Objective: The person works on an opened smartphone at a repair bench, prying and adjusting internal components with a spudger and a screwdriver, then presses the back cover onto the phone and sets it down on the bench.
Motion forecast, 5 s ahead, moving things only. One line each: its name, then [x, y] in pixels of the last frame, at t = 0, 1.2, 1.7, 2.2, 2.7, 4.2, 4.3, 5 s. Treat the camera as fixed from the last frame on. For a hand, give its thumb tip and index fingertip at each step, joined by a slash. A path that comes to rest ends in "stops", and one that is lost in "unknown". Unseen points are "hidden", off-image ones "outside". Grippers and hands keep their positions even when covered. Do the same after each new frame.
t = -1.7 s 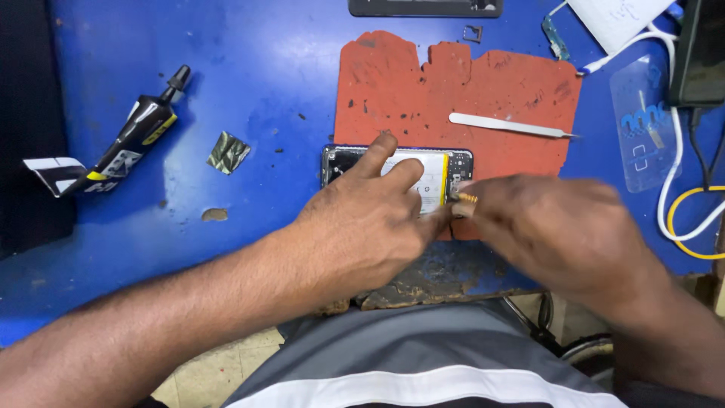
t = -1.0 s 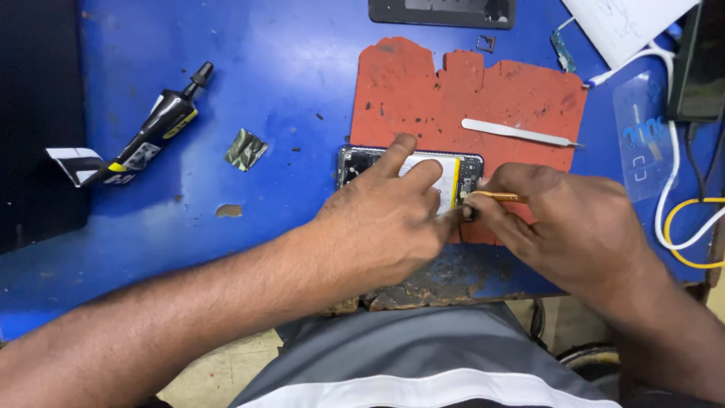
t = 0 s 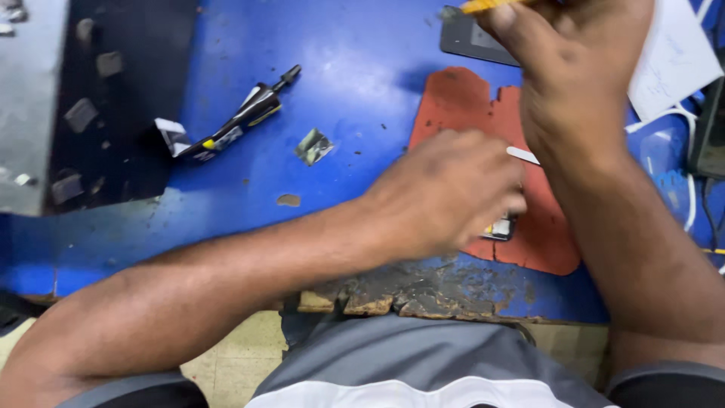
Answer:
opened blue smartphone: [489, 224] [488, 200] stops
gold precision screwdriver: hidden [600, 175] [603, 178] [600, 179] [599, 178] [585, 250] [573, 257] [551, 251]
left hand: [512, 211]/[498, 196] [502, 180]/[500, 170] [501, 180]/[499, 171] [504, 181]/[504, 172] [498, 180]/[505, 171] [473, 234]/[490, 224] [478, 248]/[488, 235] [477, 235]/[482, 228]

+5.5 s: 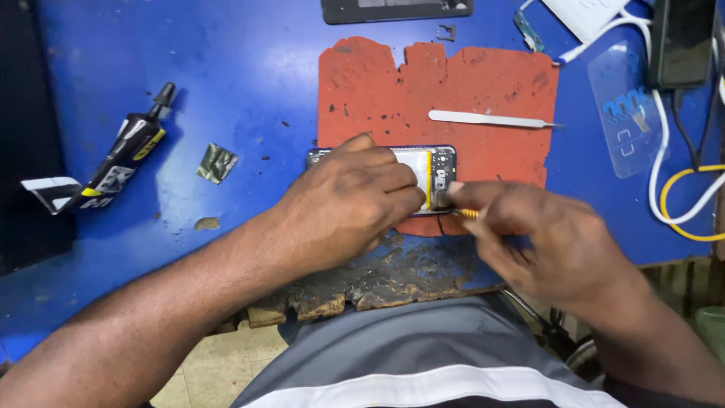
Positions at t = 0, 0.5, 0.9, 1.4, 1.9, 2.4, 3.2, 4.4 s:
gold precision screwdriver: [471, 214] [510, 213] [549, 211] [540, 213] [565, 166] [512, 149] [486, 137] [521, 173]
left hand: [401, 212]/[401, 206] [402, 205]/[412, 196] [419, 203]/[429, 194] [422, 202]/[428, 193] [399, 188]/[415, 181] [398, 191]/[407, 188] [398, 188]/[407, 186] [413, 193]/[403, 180]
right hand: [472, 227]/[489, 215] [471, 231]/[495, 212] [516, 211]/[594, 198] [507, 217]/[584, 207] [525, 166]/[600, 151] [472, 153]/[517, 132] [450, 156]/[474, 123] [488, 173]/[559, 145]

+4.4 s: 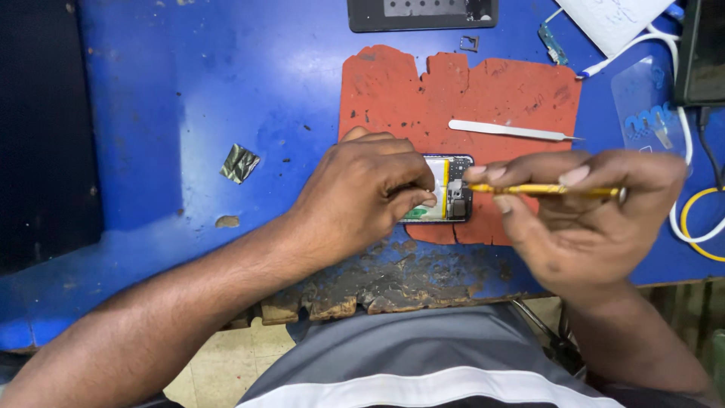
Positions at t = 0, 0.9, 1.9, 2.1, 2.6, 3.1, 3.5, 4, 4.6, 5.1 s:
gold precision screwdriver: [540, 189] [556, 190] [527, 162] [520, 163] [528, 153] [515, 155] [558, 172] [510, 210] [532, 213] [523, 227]
left hand: [429, 203]/[420, 190] [429, 204]/[421, 189] [426, 206]/[422, 193] [422, 204]/[421, 193] [411, 198]/[422, 194] [420, 203]/[423, 194] [429, 214]/[421, 196] [430, 216]/[419, 195] [427, 212]/[416, 195] [425, 208]/[420, 194]
right hand: [507, 188]/[580, 165] [519, 190]/[593, 172] [491, 167]/[529, 143] [489, 171]/[512, 148] [494, 166]/[530, 135] [488, 169]/[525, 140] [517, 174]/[578, 151] [486, 211]/[551, 192] [504, 214]/[575, 201] [499, 227]/[555, 216]

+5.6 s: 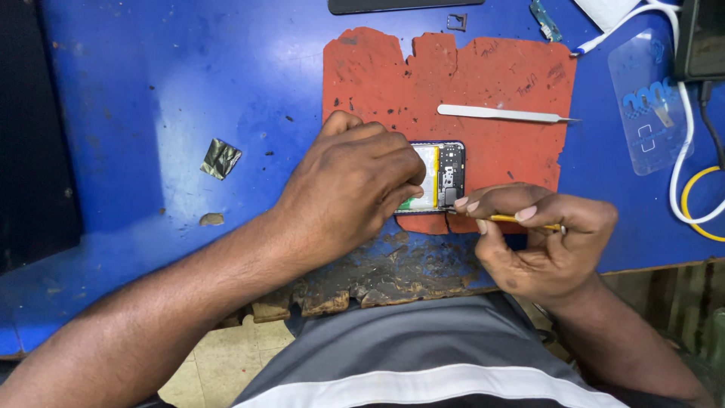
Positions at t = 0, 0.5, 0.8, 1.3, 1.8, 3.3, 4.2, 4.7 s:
gold precision screwdriver: [510, 219] [461, 216] [464, 227] [465, 212] [563, 190] [541, 186] hidden hidden
left hand: [415, 196]/[409, 182] [407, 190]/[409, 180] [399, 187]/[410, 182] [402, 187]/[412, 183] [417, 199]/[415, 183] [423, 232]/[427, 144] [413, 216]/[420, 148] [409, 206]/[422, 146]
right hand: [483, 221]/[529, 207] [461, 239]/[483, 227] [455, 229]/[484, 214] [460, 234]/[482, 222] [513, 192]/[578, 171] [518, 188]/[565, 176] [478, 210]/[498, 195] [467, 204]/[494, 181]

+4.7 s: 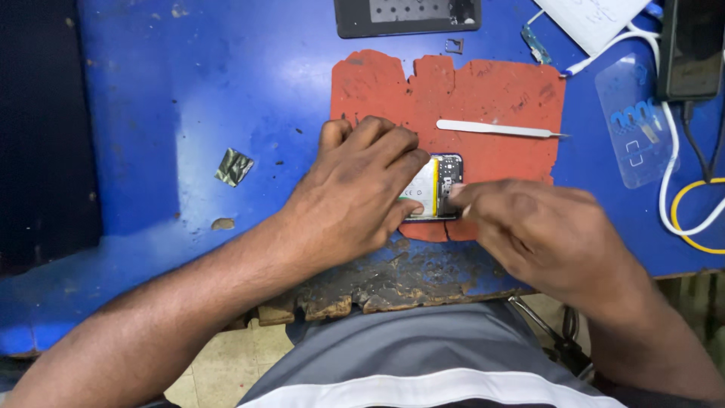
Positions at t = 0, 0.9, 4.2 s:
opened blue smartphone: [416, 186] [410, 188] [348, 173]
gold precision screwdriver: hidden [597, 173] [610, 218]
left hand: [410, 213]/[423, 158] [407, 174]/[422, 139] [380, 228]/[359, 172]
right hand: [464, 211]/[489, 190] [577, 175]/[601, 170] [498, 78]/[500, 76]

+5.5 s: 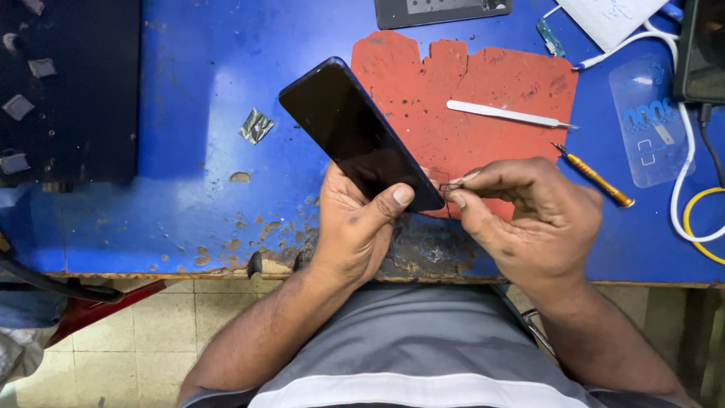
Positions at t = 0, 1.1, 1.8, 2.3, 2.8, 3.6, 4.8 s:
opened blue smartphone: [360, 136] [362, 142] [354, 150] [353, 141] [437, 138] [391, 81] [397, 87]
small SIM card tray: [449, 188] [447, 192] [438, 199] hidden hidden hidden hidden
left hand: [409, 190]/[400, 162] [411, 197]/[390, 156] [407, 202]/[386, 164] [399, 193]/[373, 151] [397, 149]/[391, 108] [359, 94]/[410, 46] [352, 98]/[400, 48]
right hand: [461, 192]/[475, 175] [458, 203]/[470, 193] [451, 208]/[456, 199] [450, 206]/[446, 185] [491, 156]/[526, 131] outside outside

